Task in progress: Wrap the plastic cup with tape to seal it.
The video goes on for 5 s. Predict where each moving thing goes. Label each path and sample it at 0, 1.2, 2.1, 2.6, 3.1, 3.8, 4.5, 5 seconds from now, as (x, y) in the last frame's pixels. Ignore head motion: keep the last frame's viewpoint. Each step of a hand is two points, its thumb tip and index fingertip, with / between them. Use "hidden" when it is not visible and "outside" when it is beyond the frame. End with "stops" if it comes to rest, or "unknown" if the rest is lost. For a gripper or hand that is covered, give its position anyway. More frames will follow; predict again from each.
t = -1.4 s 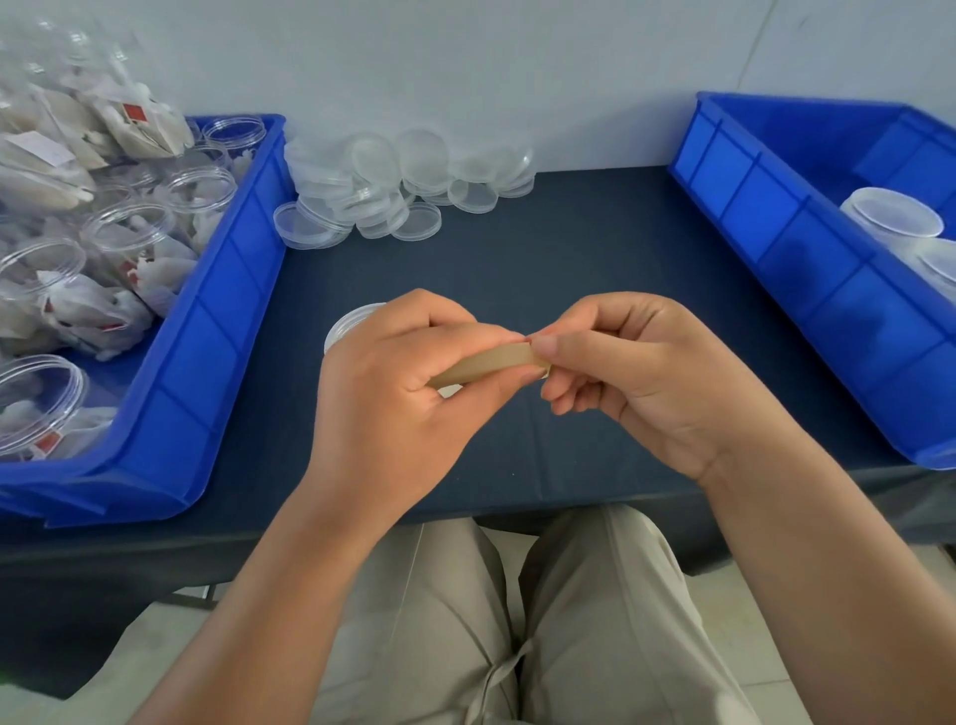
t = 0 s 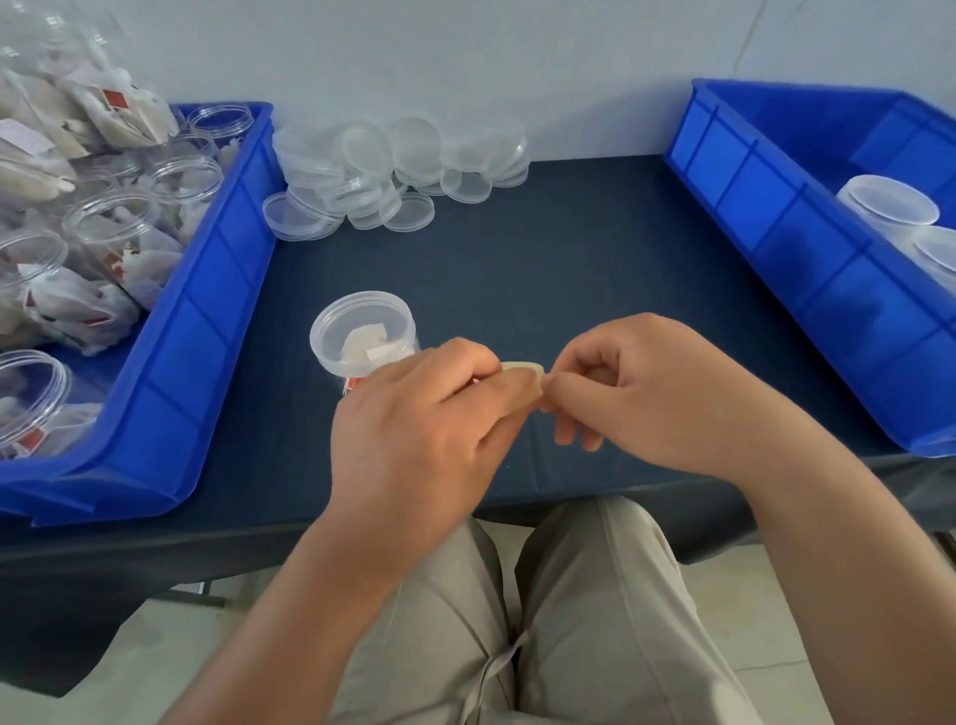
roll of yellowish tape: (511, 386) (539, 438) (549, 357) (525, 366) hidden hidden (544, 406) (551, 424)
clear plastic cup of tea bags: (367, 353) (367, 353) (367, 353) (408, 399) (411, 406) (416, 413) (411, 425) (435, 432)
left hand: (518, 373)/(514, 375) (536, 382)/(549, 374) (392, 390)/(296, 344) (407, 345)/(381, 296) (437, 347)/(406, 306) (438, 350)/(408, 316) (407, 339)/(465, 360) (445, 362)/(426, 310)
right hand: (549, 383)/(559, 425) (562, 366)/(542, 403) (522, 382)/(507, 394) (489, 356)/(504, 399) (473, 353)/(482, 398) (466, 350)/(472, 394) (475, 359)/(472, 365) (481, 378)/(505, 399)

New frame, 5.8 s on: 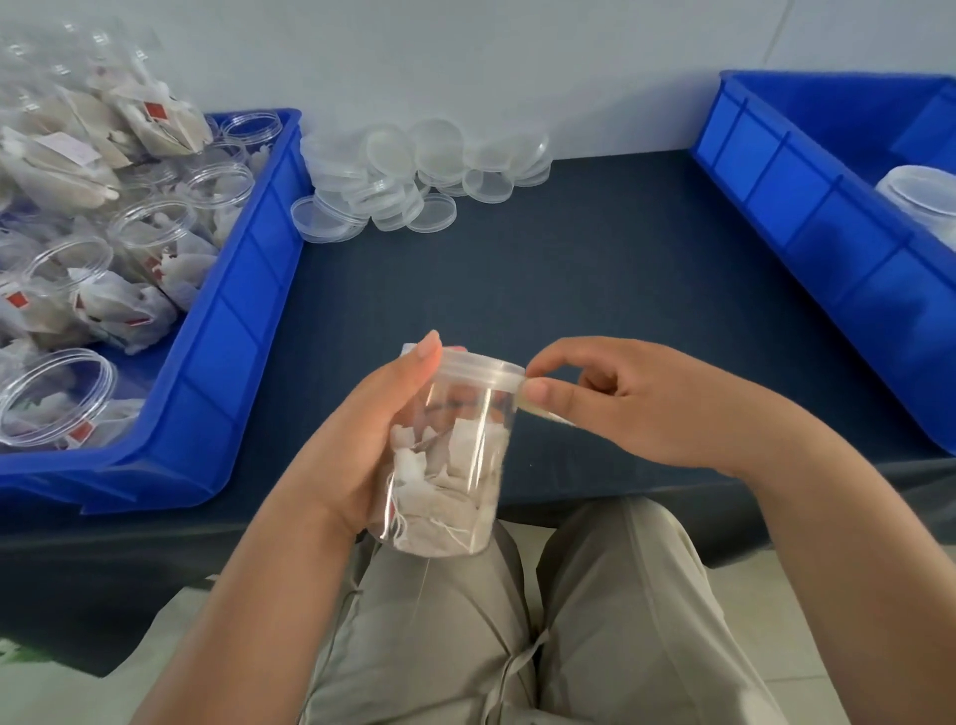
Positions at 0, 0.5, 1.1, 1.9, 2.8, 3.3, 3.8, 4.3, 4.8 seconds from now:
roll of yellowish tape: (565, 410) (580, 423) (589, 423) (565, 410) (551, 409) (557, 391) (572, 398) (560, 392) (565, 385)
clear plastic cup of tea bags: (451, 451) (454, 433) (429, 429) (432, 447) (456, 430) (440, 439) (441, 453) (459, 430) (433, 446)
left hand: (446, 340)/(488, 371) (420, 318)/(458, 334) (418, 334)/(433, 321) (410, 339)/(474, 357) (512, 373)/(436, 299) (458, 344)/(468, 354) (426, 341)/(483, 367) (470, 336)/(452, 329) (432, 349)/(461, 360)
right hand: (530, 375)/(519, 382) (504, 365)/(527, 395) (534, 362)/(524, 365) (525, 363)/(525, 398) (520, 377)/(572, 424) (526, 368)/(506, 368) (527, 379)/(515, 384) (512, 368)/(505, 383) (521, 364)/(498, 347)

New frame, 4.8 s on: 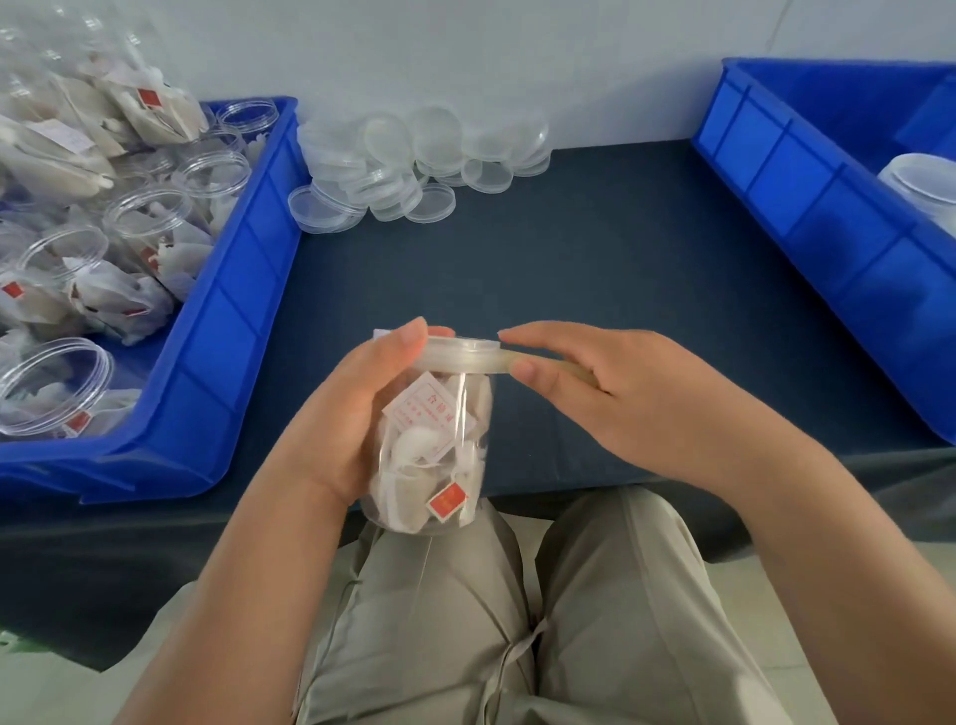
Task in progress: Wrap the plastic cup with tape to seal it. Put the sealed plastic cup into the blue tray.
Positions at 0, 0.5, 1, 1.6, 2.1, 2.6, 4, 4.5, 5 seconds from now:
roll of yellowish tape: (565, 372) (560, 371) (541, 377) (606, 327) (578, 347) hidden (577, 355) stops
clear plastic cup of tea bags: (432, 433) (439, 421) (445, 396) (300, 363) (407, 391) (439, 409) (816, 155) (905, 124) (845, 145)
left hand: (431, 335)/(460, 348) (413, 313)/(447, 316) (506, 369)/(412, 285) (261, 287)/(311, 290) (390, 321)/(368, 260) (430, 332)/(402, 272) (474, 342)/(491, 298) unknown
right hand: (521, 351)/(497, 335) (505, 354)/(485, 344) (503, 358)/(494, 346) (605, 330)/(587, 310) (529, 373)/(527, 352) (490, 347)/(504, 342) (852, 170)/(871, 83) (861, 114)/(930, 126) (824, 112)/(891, 106)

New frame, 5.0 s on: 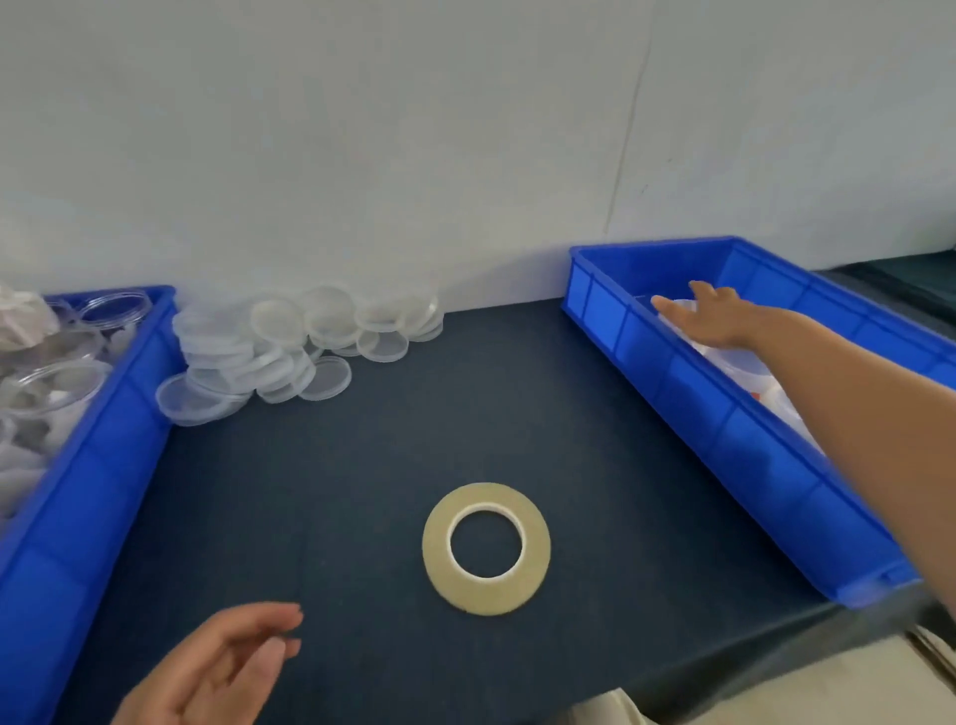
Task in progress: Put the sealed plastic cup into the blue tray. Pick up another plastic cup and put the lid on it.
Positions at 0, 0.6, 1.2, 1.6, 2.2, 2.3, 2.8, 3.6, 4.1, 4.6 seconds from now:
clear plastic cup of tea bags: (677, 318) hidden hidden hidden hidden hidden (693, 330) stops
clear plastic cup of tea bags: outside outside outside outside (256, 591) (267, 581) (280, 600) (323, 594) (331, 665) outside
translucent round plastic lid: (324, 378) (324, 378) (324, 378) (324, 378) (334, 392) (344, 387) (358, 469) (322, 542) (309, 622) outside
left hand: (330, 651)/(306, 644) outside outside outside (359, 647)/(249, 480) (365, 636)/(256, 490) (359, 636)/(222, 468) (379, 577)/(348, 485) (378, 684)/(382, 560) outside/(392, 653)
right hand: (655, 299)/(701, 288) (474, 441)/(473, 439) (461, 553)/(456, 548) (366, 493)/(377, 446) (348, 401)/(326, 380) (354, 394)/(340, 370) (394, 455)/(385, 433) (267, 651)/(312, 555) (298, 720)/(322, 610) outside/(314, 650)

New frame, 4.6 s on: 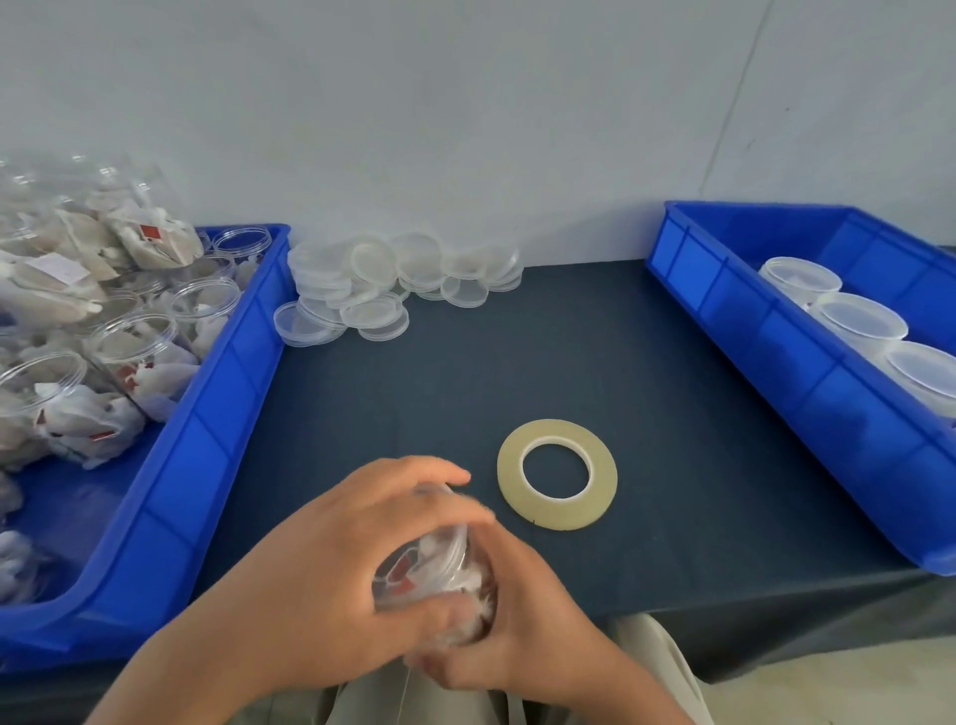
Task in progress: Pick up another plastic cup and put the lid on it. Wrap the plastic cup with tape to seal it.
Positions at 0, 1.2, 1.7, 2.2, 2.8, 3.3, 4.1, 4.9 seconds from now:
roll of yellowish tape: (556, 472) (556, 472) (556, 472) (556, 472) (554, 474) (564, 484) (476, 552) (459, 548)
clear plastic cup of tea bags: (441, 580) (466, 654) (477, 612) (454, 598) (432, 507) (437, 500) stops
translucent round plastic lid: (418, 550) (430, 627) (461, 567) (428, 567) (427, 483) (434, 477) stops
left hand: (483, 612)/(497, 510) outside/(531, 578) (488, 673)/(452, 464) (478, 620)/(452, 524) (479, 520)/(419, 404) (474, 528)/(417, 387) (523, 551)/(491, 524) (509, 555)/(482, 531)
right hand: (419, 639)/(420, 515) (445, 714)/(425, 572) (452, 673)/(475, 520) (433, 666)/(441, 540) (523, 520)/(542, 465) (618, 468)/(589, 503) (551, 542)/(541, 541) (532, 552)/(514, 543)

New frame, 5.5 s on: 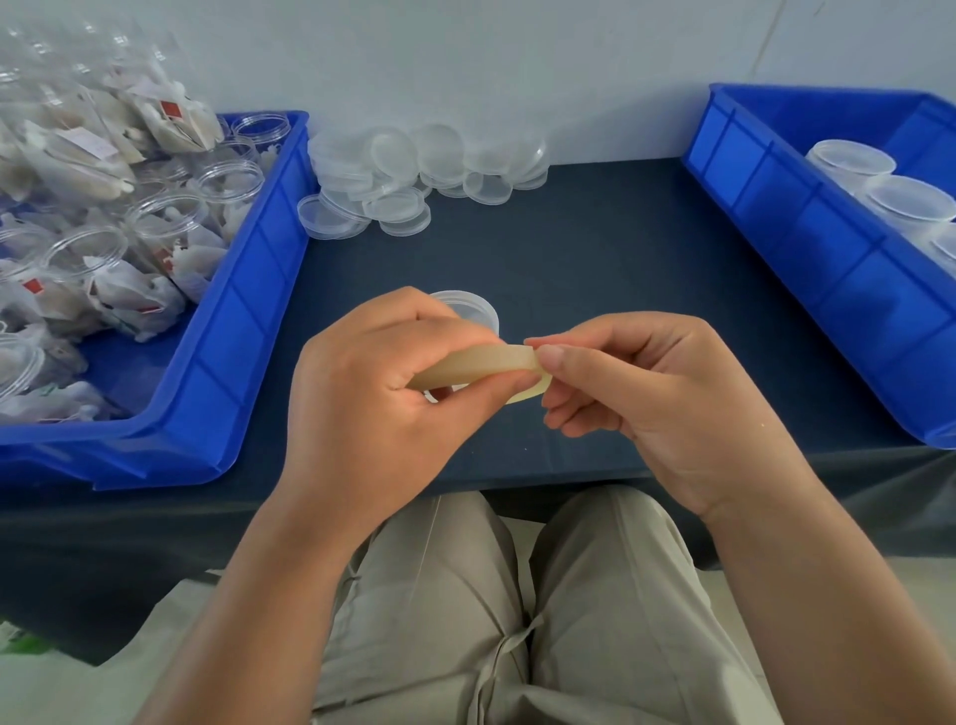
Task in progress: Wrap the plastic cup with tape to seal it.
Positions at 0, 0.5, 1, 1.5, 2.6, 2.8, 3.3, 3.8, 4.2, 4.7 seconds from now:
roll of yellowish tape: (481, 371) (482, 369) (481, 372) (473, 382) (484, 380) (486, 382) (483, 383) (479, 386) (481, 393) (483, 383)

